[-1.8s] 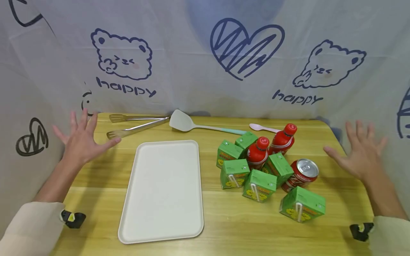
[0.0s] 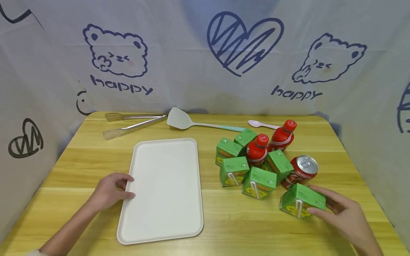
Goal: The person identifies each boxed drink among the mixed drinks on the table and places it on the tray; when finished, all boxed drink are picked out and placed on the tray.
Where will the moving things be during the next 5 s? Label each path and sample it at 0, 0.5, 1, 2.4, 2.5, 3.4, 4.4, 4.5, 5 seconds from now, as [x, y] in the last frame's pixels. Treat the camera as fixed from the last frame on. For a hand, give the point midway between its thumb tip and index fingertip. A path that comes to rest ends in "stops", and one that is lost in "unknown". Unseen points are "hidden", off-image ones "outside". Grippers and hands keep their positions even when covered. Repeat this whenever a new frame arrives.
green juice box: [302, 201] [302, 201] [300, 203] [222, 197] [214, 193] [162, 159] [149, 145] stops
right hand: [303, 192] [303, 192] [302, 195] [220, 189] [212, 186] [161, 151] [147, 136] stops

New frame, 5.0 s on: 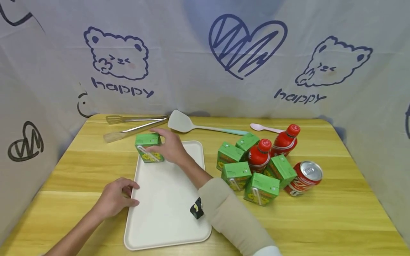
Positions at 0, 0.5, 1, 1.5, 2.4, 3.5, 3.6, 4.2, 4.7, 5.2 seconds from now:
green juice box: [261, 189] [261, 189] [261, 189] [261, 189] [262, 189] [262, 191] [263, 191] [259, 198] [245, 201] [211, 197]
right hand: [150, 138] [162, 144] [193, 165] [234, 175] [257, 180] [258, 181] [259, 181] [253, 188] [237, 191] [205, 188]

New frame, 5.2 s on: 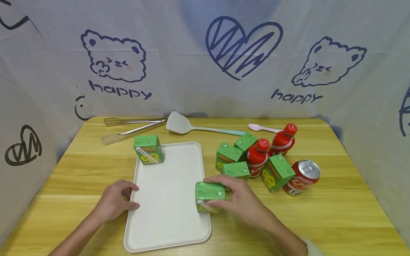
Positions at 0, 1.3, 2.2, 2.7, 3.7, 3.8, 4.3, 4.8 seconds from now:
green juice box: [210, 197] [155, 170] [148, 167] stops
green juice box: [236, 171] [236, 171] [236, 171] [236, 171] [236, 171] [236, 171] [235, 179] [236, 181]
right hand: [204, 189] [150, 162] [142, 159] [148, 159] [222, 165] [227, 166] [234, 172] [234, 172]

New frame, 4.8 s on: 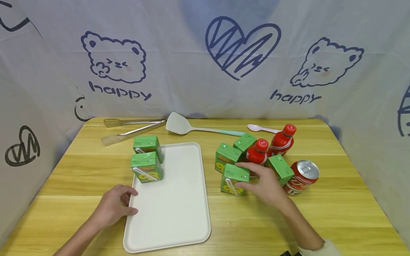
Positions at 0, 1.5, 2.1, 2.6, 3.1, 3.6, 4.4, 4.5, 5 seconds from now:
green juice box: [235, 180] [210, 178] [178, 182] [158, 185] [146, 186] stops
left hand: [140, 199] [140, 202] [140, 204] [139, 207] stops
right hand: [233, 172] [207, 169] [177, 173] [157, 177] [145, 178] [141, 179] [190, 170] [200, 170] [252, 165]

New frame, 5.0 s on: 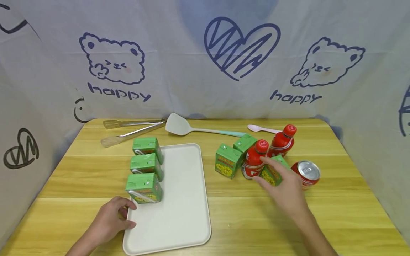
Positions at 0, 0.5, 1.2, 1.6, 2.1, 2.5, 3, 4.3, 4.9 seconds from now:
green juice box: [275, 171] [273, 174] [272, 178] [272, 181] [275, 181] [274, 181] [276, 182] [230, 176] [198, 161]
right hand: [252, 166] [267, 161] [270, 165] [270, 170] [271, 172] [271, 171] [273, 173] [224, 168] [193, 154]

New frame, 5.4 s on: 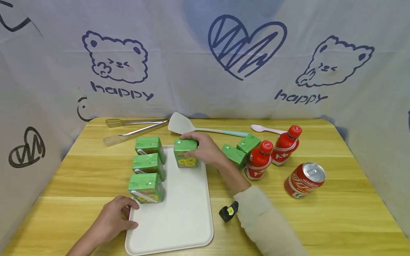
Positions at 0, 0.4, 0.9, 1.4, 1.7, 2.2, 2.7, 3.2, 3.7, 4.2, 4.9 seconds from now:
right hand: [182, 146] [176, 141] [175, 140] [192, 135] [217, 131] [250, 124] [253, 135] [248, 140] [249, 140] [244, 141] [244, 137]

